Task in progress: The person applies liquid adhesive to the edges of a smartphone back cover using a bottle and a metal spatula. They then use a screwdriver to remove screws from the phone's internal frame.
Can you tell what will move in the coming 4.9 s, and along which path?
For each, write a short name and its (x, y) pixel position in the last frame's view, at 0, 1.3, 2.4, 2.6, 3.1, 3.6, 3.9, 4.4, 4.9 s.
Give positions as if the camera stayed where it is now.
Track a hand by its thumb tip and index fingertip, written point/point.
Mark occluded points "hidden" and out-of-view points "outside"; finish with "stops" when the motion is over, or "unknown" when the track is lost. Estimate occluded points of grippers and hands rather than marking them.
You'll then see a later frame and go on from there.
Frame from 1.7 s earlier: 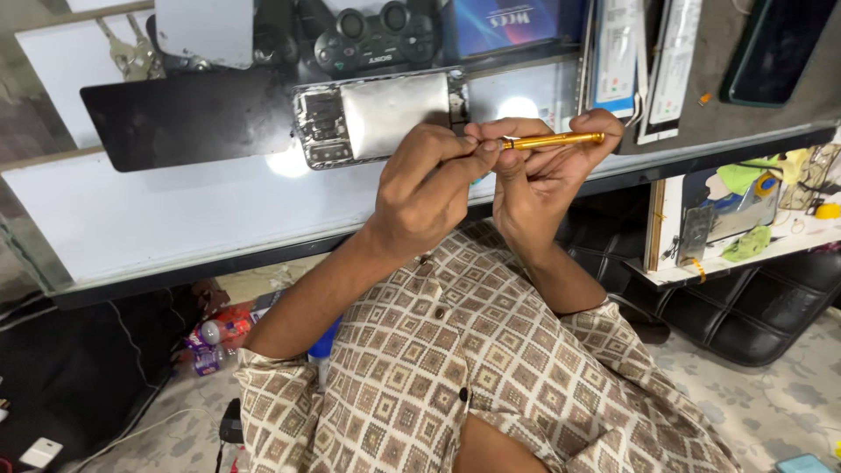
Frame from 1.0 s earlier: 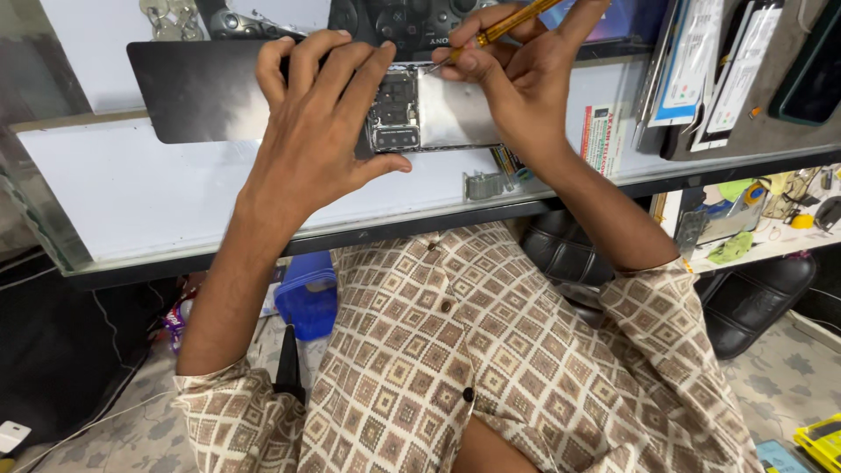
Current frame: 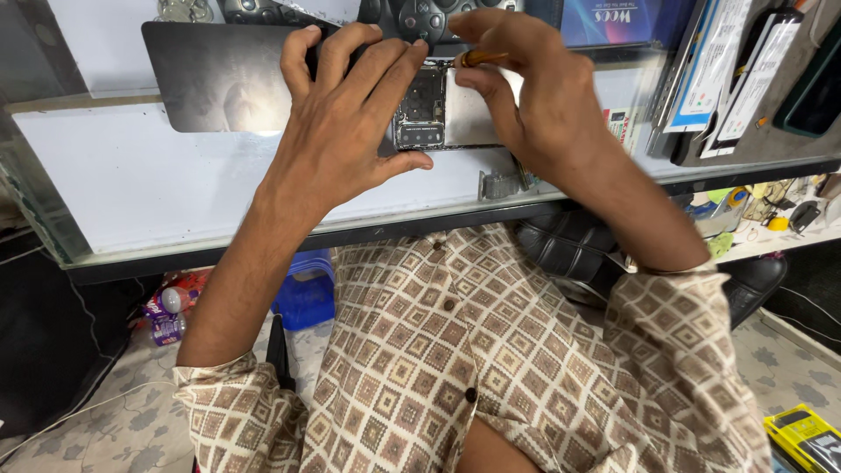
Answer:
right hand: (462, 66)/(491, 35) (469, 70)/(497, 52) (483, 79)/(469, 62) (489, 87)/(446, 69) (487, 81)/(453, 61) (490, 80)/(472, 59) (479, 83)/(516, 64) (493, 79)/(469, 60) (493, 81)/(444, 61)

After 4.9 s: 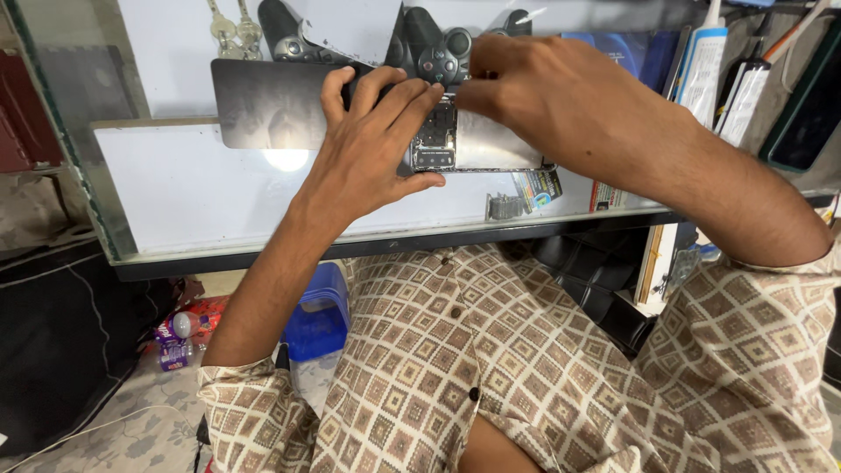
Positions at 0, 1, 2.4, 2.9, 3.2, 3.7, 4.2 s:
gold precision screwdriver: hidden hidden (517, 76) (528, 84) (554, 81) (496, 77) (460, 66)
left hand: (442, 192)/(436, 89) (440, 194)/(435, 94) (439, 72)/(443, 64) unknown
right hand: (494, 101)/(454, 85) (499, 103)/(463, 91) (533, 85)/(528, 77) (540, 95)/(539, 86) (552, 89)/(557, 78) (492, 91)/(476, 80) (451, 81)/(445, 73)

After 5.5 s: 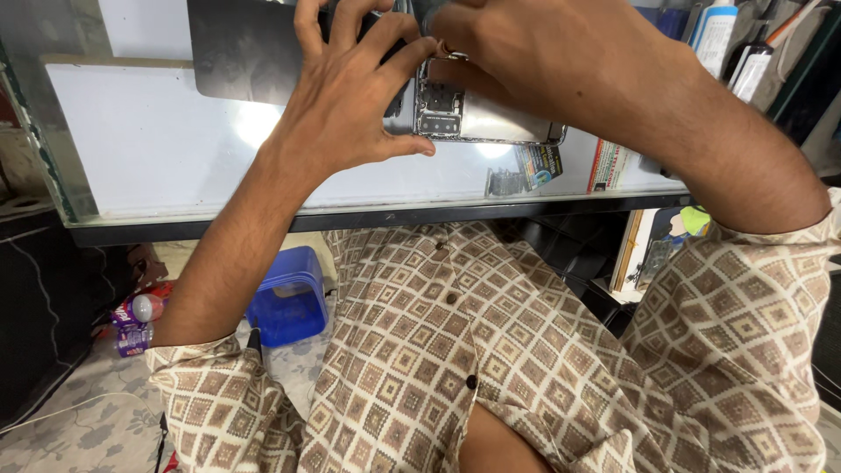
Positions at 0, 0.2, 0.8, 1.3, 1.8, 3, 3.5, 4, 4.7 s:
gold precision screwdriver: hidden hidden hidden hidden hidden (494, 101) (494, 104) (509, 93) (484, 62)
left hand: (427, 160)/(421, 60) (426, 161)/(421, 61) (427, 161)/(420, 63) (425, 165)/(420, 64) (440, 160)/(424, 50) (399, 51)/(402, 49) unknown
right hand: (452, 86)/(440, 48) (460, 71)/(425, 45) (473, 57)/(454, 42) (464, 65)/(466, 41) (503, 78)/(474, 53) (502, 106)/(503, 99) (501, 109)/(504, 102) (503, 103)/(518, 87) (469, 80)/(463, 65)

